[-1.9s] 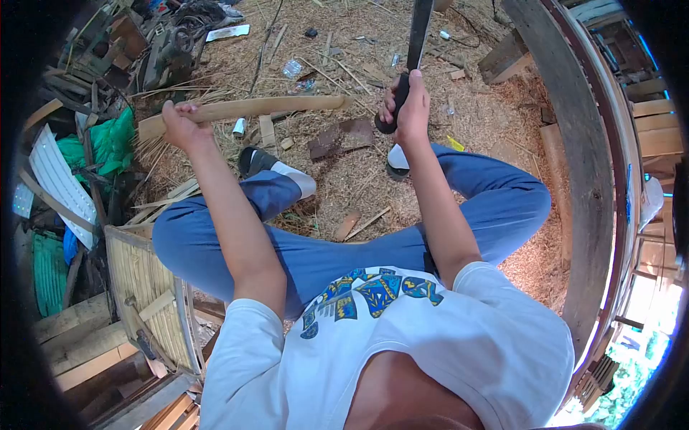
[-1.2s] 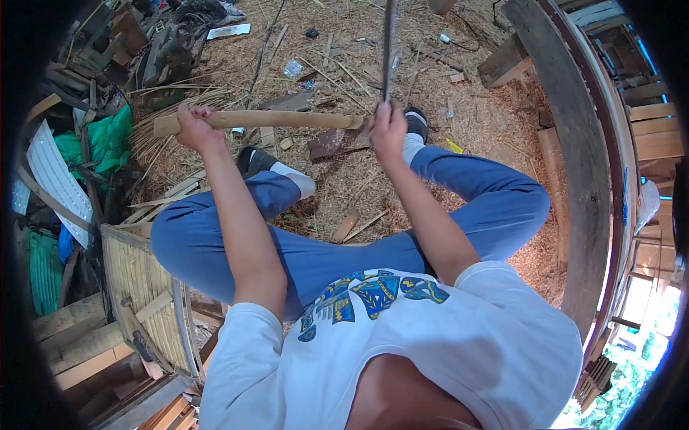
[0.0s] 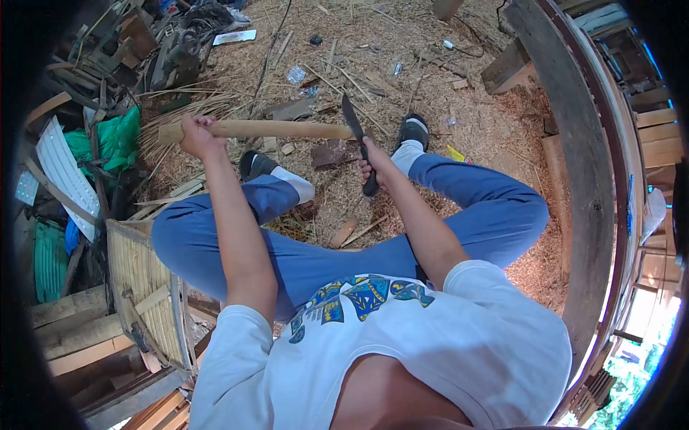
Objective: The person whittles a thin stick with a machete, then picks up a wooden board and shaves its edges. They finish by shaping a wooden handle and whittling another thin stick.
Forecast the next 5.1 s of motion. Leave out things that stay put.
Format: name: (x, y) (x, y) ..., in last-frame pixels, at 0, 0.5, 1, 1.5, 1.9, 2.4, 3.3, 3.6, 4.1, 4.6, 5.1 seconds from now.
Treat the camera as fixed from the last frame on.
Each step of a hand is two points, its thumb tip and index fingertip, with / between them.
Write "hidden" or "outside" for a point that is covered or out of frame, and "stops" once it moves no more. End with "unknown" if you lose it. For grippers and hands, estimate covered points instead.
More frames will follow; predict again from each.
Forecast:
machete with black handle: (360, 140) (357, 139) (390, 73) (364, 139) (372, 143) (373, 93) (396, 78) (353, 150) (373, 96) (355, 153) (384, 93)
right hand: (366, 136)/(362, 157) (362, 147)/(365, 160) (391, 92)/(378, 112) (370, 133)/(365, 154) (371, 140)/(373, 152) (381, 105)/(372, 129) (397, 98)/(378, 117) (358, 149)/(355, 171) (376, 109)/(367, 128) (359, 155)/(355, 177) (378, 114)/(368, 130)

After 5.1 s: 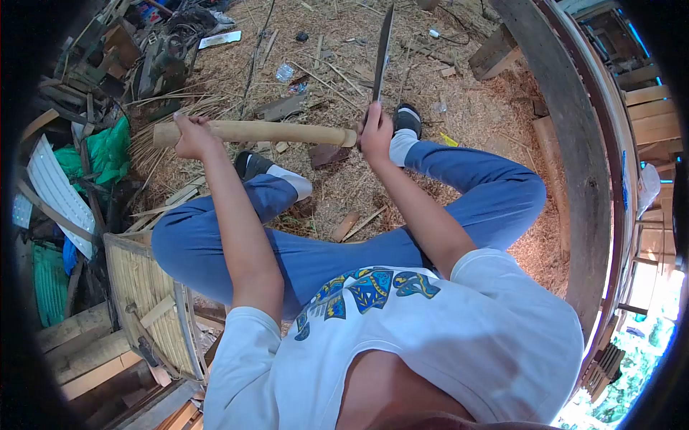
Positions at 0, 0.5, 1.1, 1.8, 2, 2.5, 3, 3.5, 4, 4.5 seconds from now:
machete with black handle: (378, 84) (353, 146) (351, 153) (369, 118) (372, 68) outside outside outside outside outside
split bamboo length: (258, 131) (257, 125) (259, 132) (252, 119) (255, 113) (329, 82) (351, 46) (377, 32) (384, 30) (383, 32)
left hand: (177, 113)/(190, 119) (177, 109)/(191, 108) (179, 110)/(195, 114) (159, 104)/(196, 87) (171, 97)/(224, 67) outside outside outside outside outside
right hand: (373, 104)/(363, 121) (359, 142)/(357, 165) (357, 141)/(357, 161) (373, 115)/(365, 136) (381, 75)/(371, 102) (495, 17)/(454, 54) (433, 4)/(422, 30) outside/(419, 24) outside/(422, 24) outside/(416, 26)

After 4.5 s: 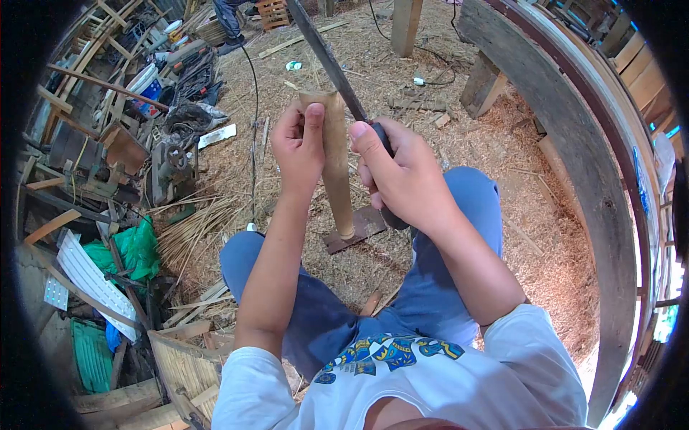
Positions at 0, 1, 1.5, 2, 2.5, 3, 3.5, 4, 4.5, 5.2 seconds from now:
machete with black handle: (351, 99) (349, 92) (344, 89) (346, 92) (349, 93) (352, 94) (346, 93) (347, 91) (340, 108) (326, 180)
split bamboo length: (336, 167) (337, 165) (334, 162) (335, 163) (337, 166) (337, 161) (338, 159) (338, 157) (329, 186) (330, 250)
left hand: (316, 103)/(326, 108) (314, 102)/(326, 112) (313, 102)/(324, 113) (315, 104)/(325, 106) (316, 104)/(329, 108) (315, 102)/(328, 110) (316, 104)/(326, 107) (315, 100)/(329, 111) (241, 111)/(272, 111) (555, 77)/outside
right hand: (356, 127)/(362, 158) (356, 125)/(361, 157) (354, 128)/(361, 159) (355, 127)/(360, 156) (358, 127)/(360, 154) (357, 126)/(360, 148) (350, 131)/(366, 151) (349, 127)/(370, 146) (346, 157)/(374, 173) (346, 256)/(373, 256)

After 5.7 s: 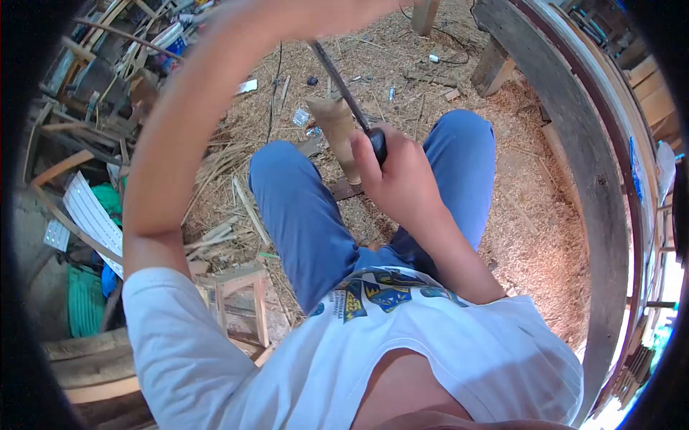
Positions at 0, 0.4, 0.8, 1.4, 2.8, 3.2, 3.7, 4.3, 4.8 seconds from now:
machete with black handle: (344, 92) (357, 85) (344, 80) (337, 95) (330, 92) (304, 107) (289, 140) (282, 132) (290, 123)
split bamboo length: (339, 138) (346, 138) (344, 136) (336, 143) (332, 134) (311, 136) (314, 156) (309, 147) (314, 138)
left hand: (461, 9)/outside outside outside (404, 6)/outside (374, 17)/outside (340, 21)/(354, 19) (305, 38)/(321, 55) (285, 44)/(296, 65) (296, 42)/(302, 66)
right hand: (352, 137)/(375, 151) (361, 130)/(382, 148) (358, 133)/(383, 152) (351, 140)/(380, 156) (347, 134)/(372, 149) (323, 166)/(349, 167) (327, 209)/(339, 184) (323, 194)/(339, 177) (329, 181)/(346, 169)

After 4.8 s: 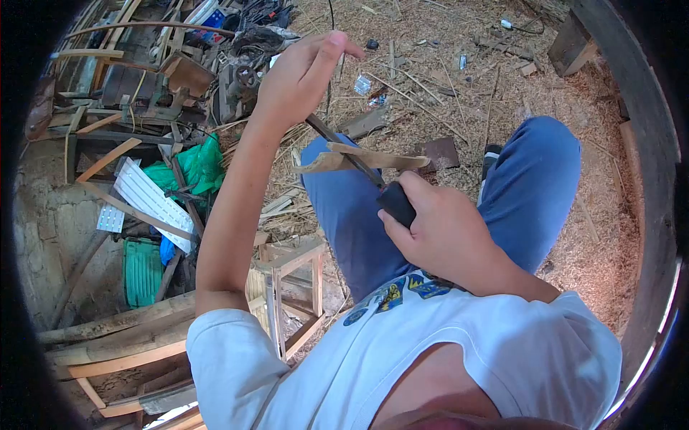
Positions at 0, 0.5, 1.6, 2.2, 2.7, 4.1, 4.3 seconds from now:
machete with black handle: (340, 146) (341, 125) (388, 97) (394, 111) (431, 132) (443, 125) (438, 136)
split bamboo length: (371, 160) (366, 142) (363, 96) (358, 99) (416, 110) (438, 98) (426, 106)
left hand: (335, 34)/(351, 56) (340, 27)/(352, 47) (386, 37)/(397, 58) (392, 57)/(403, 73) (431, 58)/(442, 78) (324, 211)/(319, 194) (327, 200)/(322, 179)
right hand: (388, 218)/(409, 203) (390, 195)/(406, 176) (417, 137)/(426, 134) (420, 145)/(427, 142) (443, 169)/(450, 167) (435, 163)/(443, 158) (432, 164)/(440, 166)

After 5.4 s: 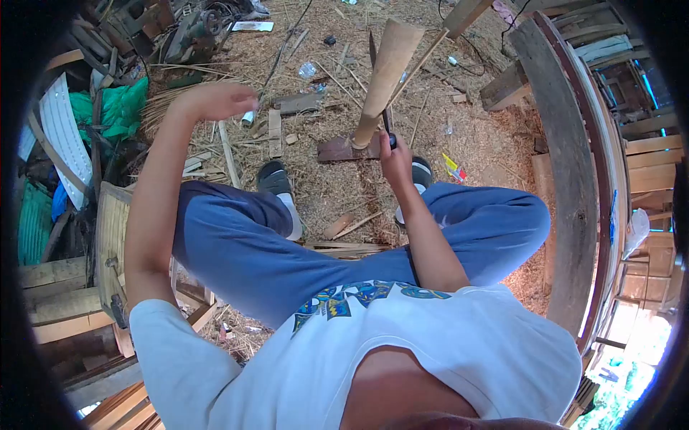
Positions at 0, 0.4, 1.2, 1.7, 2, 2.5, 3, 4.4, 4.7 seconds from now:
machete with black handle: (383, 107) (375, 113) (383, 107) (396, 116) (392, 118) (385, 119) (380, 114) (401, 89) (380, 115)
split bamboo length: (381, 86) (363, 84) (377, 80) (400, 91) (407, 110) (384, 95) (376, 82) (422, 61) (393, 82)
left hand: (255, 107)/(254, 95) (355, 60)/(356, 37) (355, 80)/(360, 43) (300, 24)/(332, 14) (332, 49)/(345, 32) (377, 108)/(382, 63) (387, 59)/(386, 49) (321, 14)/(328, 15) (319, 69)/(310, 87)
right hand: (379, 134)/(384, 145) (372, 131)/(380, 145) (381, 128)/(385, 138) (396, 135)/(398, 142) (394, 141)/(394, 156) (390, 136)/(399, 150) (379, 135)/(385, 142) (400, 119)/(394, 130) (385, 133)/(386, 142)

